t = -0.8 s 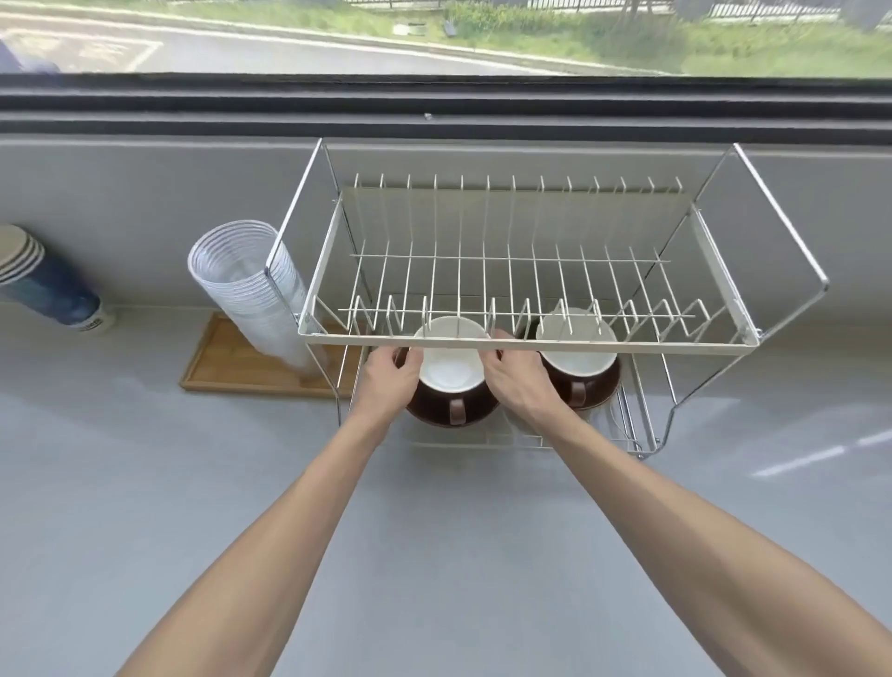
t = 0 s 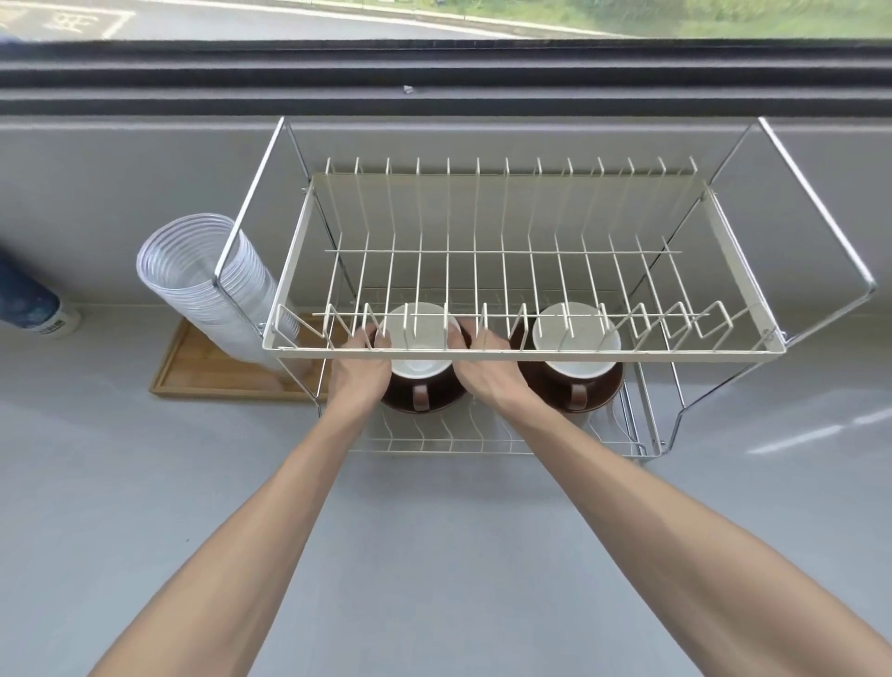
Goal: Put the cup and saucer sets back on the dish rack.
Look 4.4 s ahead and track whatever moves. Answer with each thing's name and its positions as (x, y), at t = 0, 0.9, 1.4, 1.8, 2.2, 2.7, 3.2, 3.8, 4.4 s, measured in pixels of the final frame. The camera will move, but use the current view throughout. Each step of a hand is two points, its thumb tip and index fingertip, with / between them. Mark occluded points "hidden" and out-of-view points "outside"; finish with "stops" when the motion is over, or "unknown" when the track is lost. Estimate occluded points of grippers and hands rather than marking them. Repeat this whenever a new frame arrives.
left hand: (383, 328)/(381, 322) (505, 394)/(493, 363) (563, 337)/(526, 329) (558, 337)/(522, 354) (549, 351)/(519, 346) (443, 357)/(441, 354) (386, 341)/(371, 352) (384, 354)/(380, 348) (388, 361)/(377, 351)
right hand: (450, 319)/(446, 326) (605, 371)/(609, 350) (616, 330)/(608, 332) (615, 343)/(607, 332) (626, 347)/(609, 343) (529, 348)/(536, 324) (448, 328)/(460, 329) (462, 342)/(460, 340) (466, 353)/(473, 351)

